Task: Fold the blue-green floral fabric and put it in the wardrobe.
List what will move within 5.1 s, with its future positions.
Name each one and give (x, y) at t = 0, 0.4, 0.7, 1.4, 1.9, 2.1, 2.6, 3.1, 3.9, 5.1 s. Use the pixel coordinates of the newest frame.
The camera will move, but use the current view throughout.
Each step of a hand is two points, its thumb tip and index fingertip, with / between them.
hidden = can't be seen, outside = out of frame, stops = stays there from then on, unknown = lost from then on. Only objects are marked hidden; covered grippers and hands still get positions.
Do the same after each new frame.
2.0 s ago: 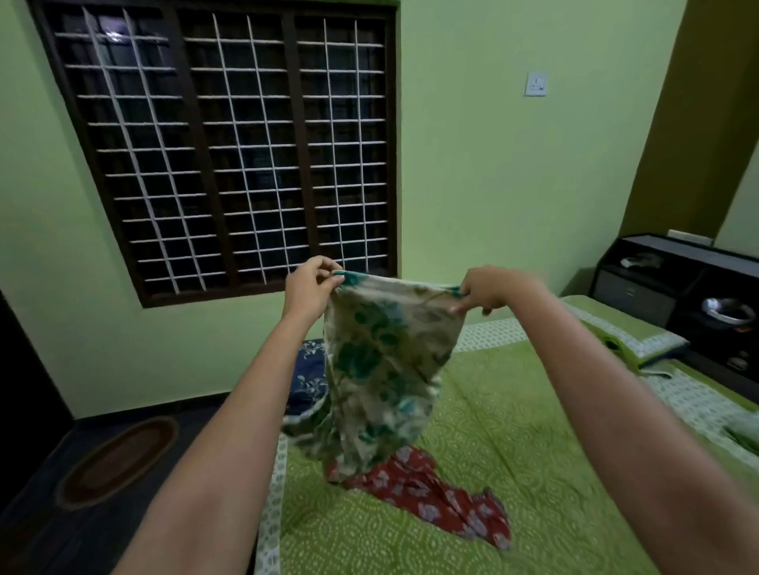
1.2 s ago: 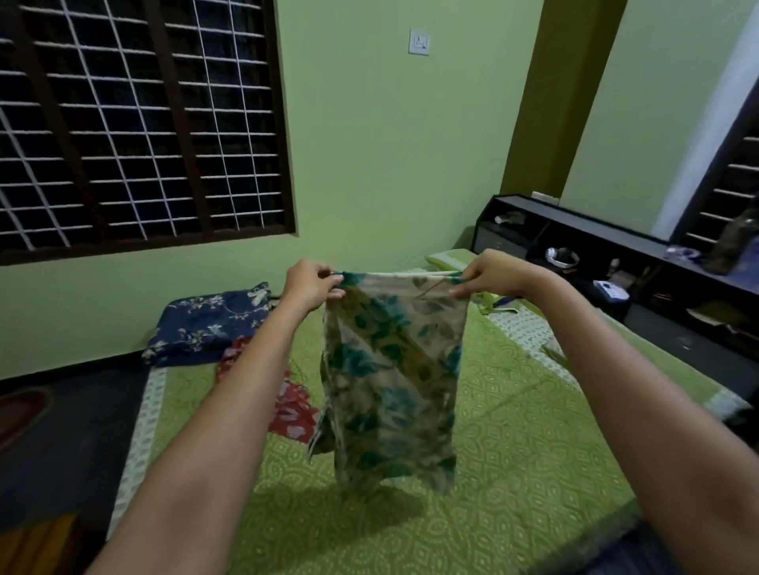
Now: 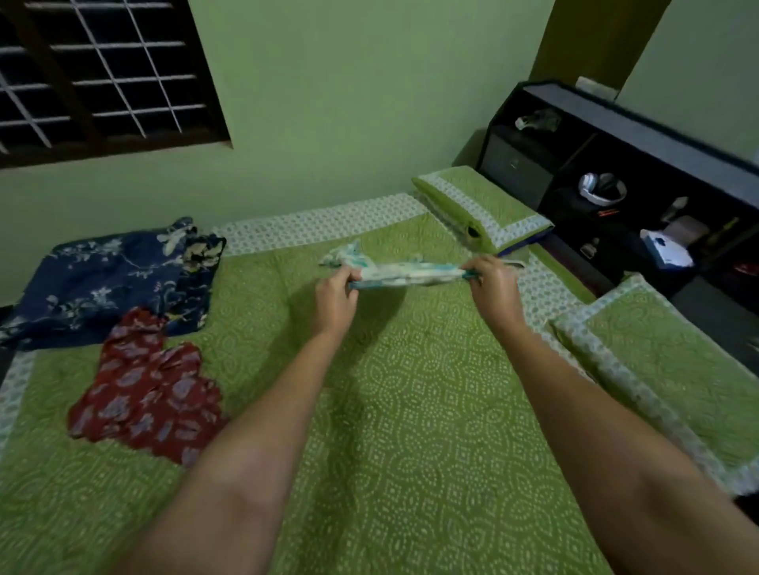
blue-green floral fabric: (406, 273) (398, 360) (398, 374) (402, 425) (402, 425) (402, 425) (402, 425) (402, 425) (364, 437) (358, 448)
left hand: (350, 292)/(357, 278) (366, 451)/(374, 448) (371, 476)/(377, 470) outside (404, 413)/(399, 391) (403, 375)/(388, 354) (398, 511)/(392, 482) (335, 418)/(326, 437) (269, 464)/(260, 467) (245, 501)/(253, 497)
right hand: (475, 278)/(468, 270) (451, 445)/(447, 439) (439, 485)/(432, 464) outside (405, 404)/(406, 383) (409, 361)/(415, 345) (405, 491)/(408, 466) (383, 439)/(386, 432) (292, 503)/(304, 458) (250, 504)/(257, 477)

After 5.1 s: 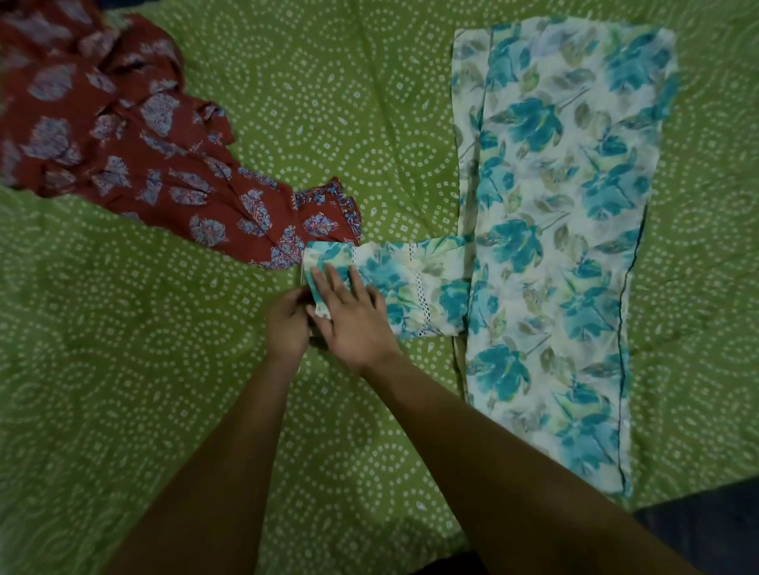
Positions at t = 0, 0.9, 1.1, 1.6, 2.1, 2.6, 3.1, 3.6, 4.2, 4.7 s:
blue-green floral fabric: (548, 243) (549, 234) (554, 229) (582, 243) (583, 241) (585, 244) (577, 225) (576, 200) (571, 235) (564, 226)
left hand: (303, 300)/(313, 293) (308, 293)/(295, 297) (335, 304)/(297, 273) (431, 297)/(424, 239) (544, 329)/(512, 283) (489, 365)/(523, 320) (480, 349)/(491, 326) (497, 316)/(473, 321) (499, 294)/(487, 286) (479, 260)/(489, 228)
right hand: (312, 311)/(317, 271) (444, 224)/(451, 207) (487, 253)/(531, 239) (499, 258)/(466, 258) (584, 312)/(584, 316) (617, 383)/(593, 349) (602, 359)/(588, 346) (607, 320)/(601, 330) (613, 316)/(610, 312) (626, 291)/(628, 260)

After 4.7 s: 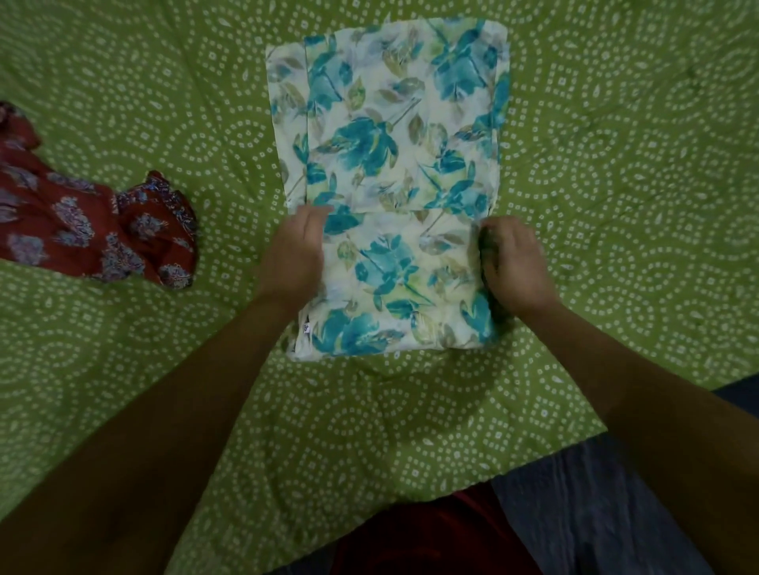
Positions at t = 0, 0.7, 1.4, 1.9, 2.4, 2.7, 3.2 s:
blue-green floral fabric: (394, 196) (395, 162) (390, 209) (390, 241) (393, 234) (393, 234) (385, 216)
left hand: (322, 242)/(326, 206) (330, 224)/(334, 204) (332, 254)/(335, 256) (318, 186)/(313, 180) (388, 232)/(379, 189) (389, 194)/(362, 144) (330, 260)/(282, 224)
right hand: (482, 255)/(481, 222) (475, 199)/(462, 198) (460, 248)/(465, 256) (461, 190)/(464, 188) (411, 228)/(419, 191) (398, 165)/(424, 127) (443, 232)/(491, 217)

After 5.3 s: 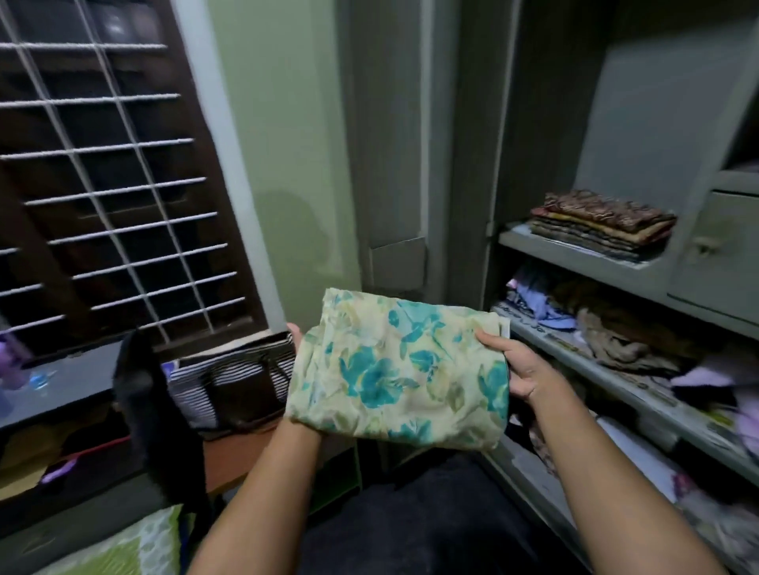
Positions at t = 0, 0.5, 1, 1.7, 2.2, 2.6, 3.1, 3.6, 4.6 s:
blue-green floral fabric: (401, 371) (496, 308) (582, 183) (606, 207) (602, 219) (596, 202) (596, 202) (596, 202) hidden
left hand: (303, 312)/(368, 322) (465, 269)/(462, 275) (553, 139)/(542, 141) (617, 176)/(617, 171) (611, 206)/(595, 192) (602, 158)/(599, 169) (563, 159)/(573, 177) (632, 177)/(659, 197) unknown
right hand: (471, 339)/(455, 344) (550, 289)/(552, 288) (652, 157)/(668, 154) (647, 186)/(657, 179) (624, 204)/(664, 208) (650, 185)/(685, 204) (633, 173)/(644, 201) (686, 209)/(723, 235) unknown

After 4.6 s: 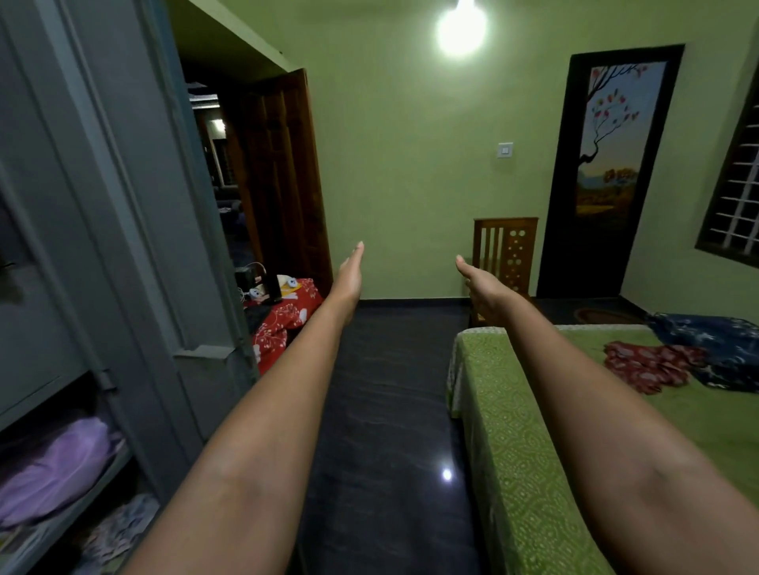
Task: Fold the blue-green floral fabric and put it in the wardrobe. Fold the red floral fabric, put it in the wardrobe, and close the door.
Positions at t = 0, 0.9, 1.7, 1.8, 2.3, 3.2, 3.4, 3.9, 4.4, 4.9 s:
red floral fabric: (650, 363) (650, 363) (650, 363) (650, 363) (650, 363) (650, 363) (650, 363) (628, 349) (594, 298) (599, 269)
left hand: (362, 243)/(357, 248) (392, 201)/(388, 206) (441, 168)/(442, 175) (462, 164)/(464, 169) (554, 164)/(562, 171) (601, 321)/(610, 324) (592, 350)/(606, 355) (583, 359)/(609, 356) (579, 289)/(593, 290) (604, 212)/(601, 214)
right hand: (453, 255)/(460, 265) (448, 203)/(457, 208) (482, 172)/(489, 176) (501, 166)/(510, 171) (598, 174)/(615, 182) (611, 345)/(621, 356) (606, 375)/(621, 389) (594, 367)/(598, 371) (614, 277)/(606, 275) (596, 242)/(628, 239)

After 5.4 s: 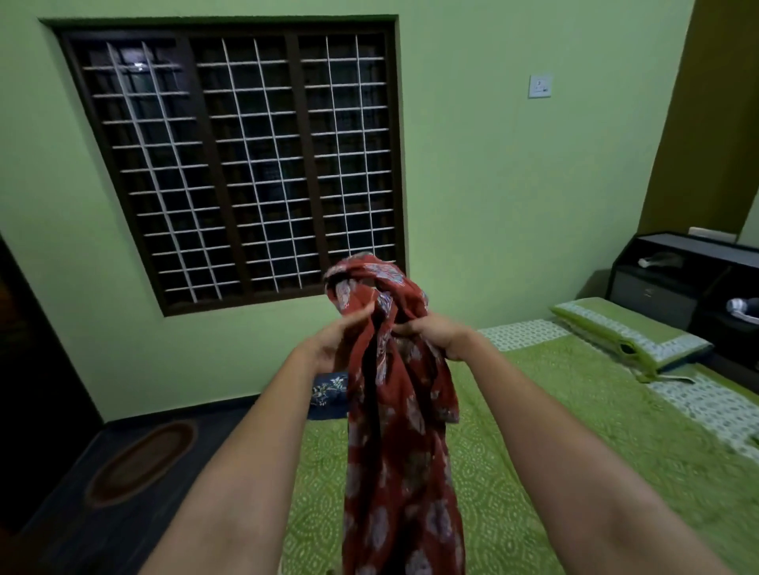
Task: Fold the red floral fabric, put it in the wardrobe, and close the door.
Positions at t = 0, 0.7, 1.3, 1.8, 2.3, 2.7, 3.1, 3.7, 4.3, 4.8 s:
red floral fabric: (397, 415) (416, 428) (374, 456) (374, 467) (391, 453) (390, 486) (392, 419) (392, 410) (388, 479) (381, 481)
left hand: (389, 310)/(397, 336) (384, 313)/(417, 326) (348, 339)/(376, 348) (326, 369)/(334, 400) (335, 395)/(355, 404) (301, 424)/(299, 431) (279, 355)/(278, 360) (258, 328)/(251, 315) (283, 406)/(290, 405) (279, 429)/(278, 426)
right hand: (386, 330)/(383, 326) (433, 331)/(418, 368) (394, 369)/(390, 389) (409, 353)/(404, 377) (434, 341)/(410, 361) (459, 368)/(458, 391) (461, 317)/(456, 327) (492, 296)/(485, 300) (477, 352)/(479, 362) (465, 380)/(475, 381)

